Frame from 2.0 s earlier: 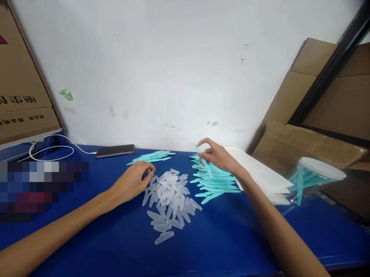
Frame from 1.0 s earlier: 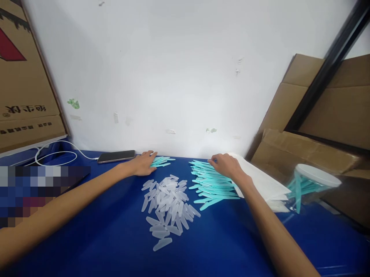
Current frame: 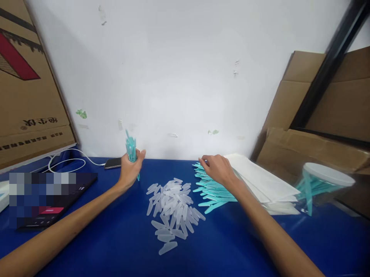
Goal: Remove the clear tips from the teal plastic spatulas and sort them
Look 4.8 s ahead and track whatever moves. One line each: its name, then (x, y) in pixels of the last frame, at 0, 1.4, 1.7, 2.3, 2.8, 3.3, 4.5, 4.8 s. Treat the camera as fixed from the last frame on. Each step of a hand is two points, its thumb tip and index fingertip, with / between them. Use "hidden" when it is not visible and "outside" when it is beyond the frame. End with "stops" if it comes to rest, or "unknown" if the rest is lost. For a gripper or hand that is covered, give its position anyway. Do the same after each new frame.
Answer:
bunch of teal plastic spatulas: hidden (158, 177) (158, 178) (152, 170) (154, 174) (151, 172) (154, 177) (153, 176)
clear plastic tip: hidden (172, 174) (173, 174) (182, 170) hidden hidden hidden hidden
few teal plastic spatulas: hidden hidden hidden hidden hidden hidden (164, 184) (171, 177)
right hand: (201, 159)/(204, 165) (171, 173)/(170, 178) (172, 172)/(170, 176) (184, 166)/(185, 175) (171, 180)/(168, 179) (184, 165)/(182, 169) (170, 175)/(176, 185) (177, 168)/(181, 179)

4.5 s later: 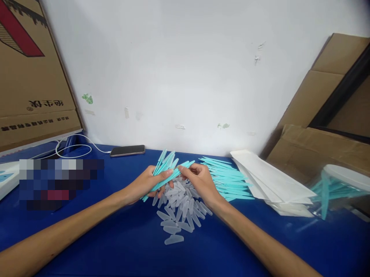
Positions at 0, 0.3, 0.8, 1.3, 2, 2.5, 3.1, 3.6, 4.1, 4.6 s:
bunch of teal plastic spatulas: (162, 168) (161, 167) (160, 166) (159, 164) (164, 170) (167, 174) (167, 173) (168, 173) (168, 172) (161, 166)
few teal plastic spatulas: (172, 175) (179, 169) (186, 162) (220, 149) hidden hidden hidden hidden hidden hidden
left hand: (175, 170)/(173, 187) (174, 168)/(170, 187) (172, 167)/(169, 186) (171, 166)/(172, 176) (173, 172)/(179, 182) (177, 177)/(169, 197) (177, 181)/(167, 194) (176, 179)/(168, 198) (178, 178)/(174, 187) (171, 169)/(172, 177)
right hand: (179, 167)/(184, 178) (186, 160)/(189, 171) (185, 161)/(182, 168) (221, 155)/(222, 159) (207, 153)/(203, 152) (177, 168)/(182, 175) (179, 167)/(180, 172) (181, 166)/(179, 169) (181, 164)/(179, 167) (188, 166)/(185, 168)

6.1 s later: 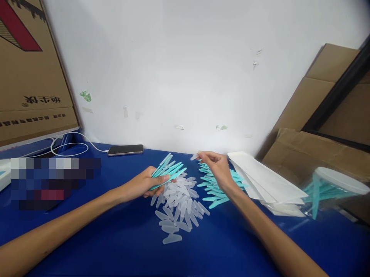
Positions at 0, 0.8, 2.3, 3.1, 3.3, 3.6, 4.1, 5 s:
bunch of teal plastic spatulas: (164, 174) (168, 186) (169, 194) (159, 182) (160, 183) (161, 183) (158, 176) (147, 161)
left hand: (172, 176)/(175, 184) (177, 187)/(181, 199) (180, 191)/(183, 212) (169, 182)/(172, 201) (169, 182)/(173, 202) (171, 184)/(173, 205) (170, 178)/(160, 191) (159, 164)/(145, 174)
right hand: (198, 155)/(195, 158) (188, 164)/(180, 164) (182, 171)/(176, 176) (186, 171)/(183, 179) (183, 178)/(177, 182) (185, 169)/(177, 175) (188, 167)/(186, 174) (183, 173)/(180, 182)

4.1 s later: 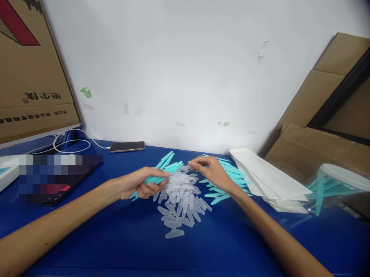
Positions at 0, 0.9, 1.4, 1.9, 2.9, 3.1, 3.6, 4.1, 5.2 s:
bunch of teal plastic spatulas: (160, 172) (149, 157) (158, 167) (173, 180) (223, 161) hidden hidden hidden hidden
left hand: (172, 174)/(162, 187) (161, 160)/(147, 170) (170, 172)/(156, 180) (183, 205)/(168, 213) (163, 155)/(167, 174) (164, 157)/(168, 175) (164, 158)/(167, 175) (161, 162)/(163, 171) (157, 162)/(160, 167)
right hand: (190, 163)/(188, 170) (185, 169)/(182, 178) (172, 184)/(168, 164) (168, 182)/(155, 179) (222, 151)/(227, 166) (219, 156)/(222, 163) (217, 158)/(221, 163) (218, 155)/(221, 161) (212, 156)/(212, 160)

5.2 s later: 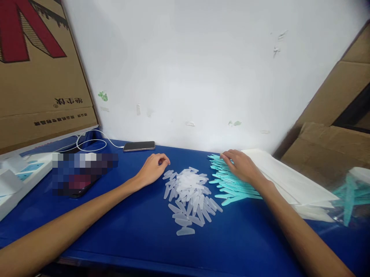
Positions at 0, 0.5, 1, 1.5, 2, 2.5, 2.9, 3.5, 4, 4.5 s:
left hand: (167, 160)/(170, 165) (173, 169)/(173, 172) (174, 167)/(173, 170) (175, 168)/(172, 169) (172, 167)/(173, 166) (172, 163)/(172, 162) (173, 164)/(171, 163) (171, 164)/(171, 165) (172, 164)/(171, 164) (173, 167)/(174, 167)

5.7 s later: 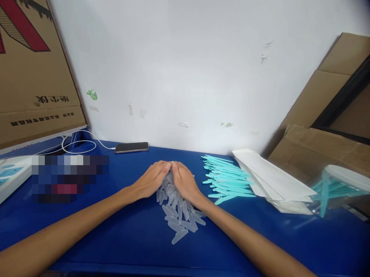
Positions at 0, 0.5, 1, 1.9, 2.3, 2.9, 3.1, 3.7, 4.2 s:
pile of clear plastic tips: (178, 199) (181, 200) (179, 195) (176, 189) (171, 186) (172, 187) stops
left hand: (169, 165)/(177, 164) (186, 201)/(190, 176) (197, 263)/(209, 223) (185, 192)/(189, 193) (187, 218)/(203, 200) (184, 203)/(199, 198) (168, 164)/(174, 164) (162, 162)/(164, 157) (164, 170)/(160, 171)
right hand: (173, 163)/(167, 163) (194, 152)/(180, 154) (192, 154)/(175, 163) (189, 156)/(172, 162) (202, 152)/(183, 157) (201, 150)/(184, 157) (194, 153)/(179, 162) (189, 157)/(184, 155) (224, 167)/(224, 165)

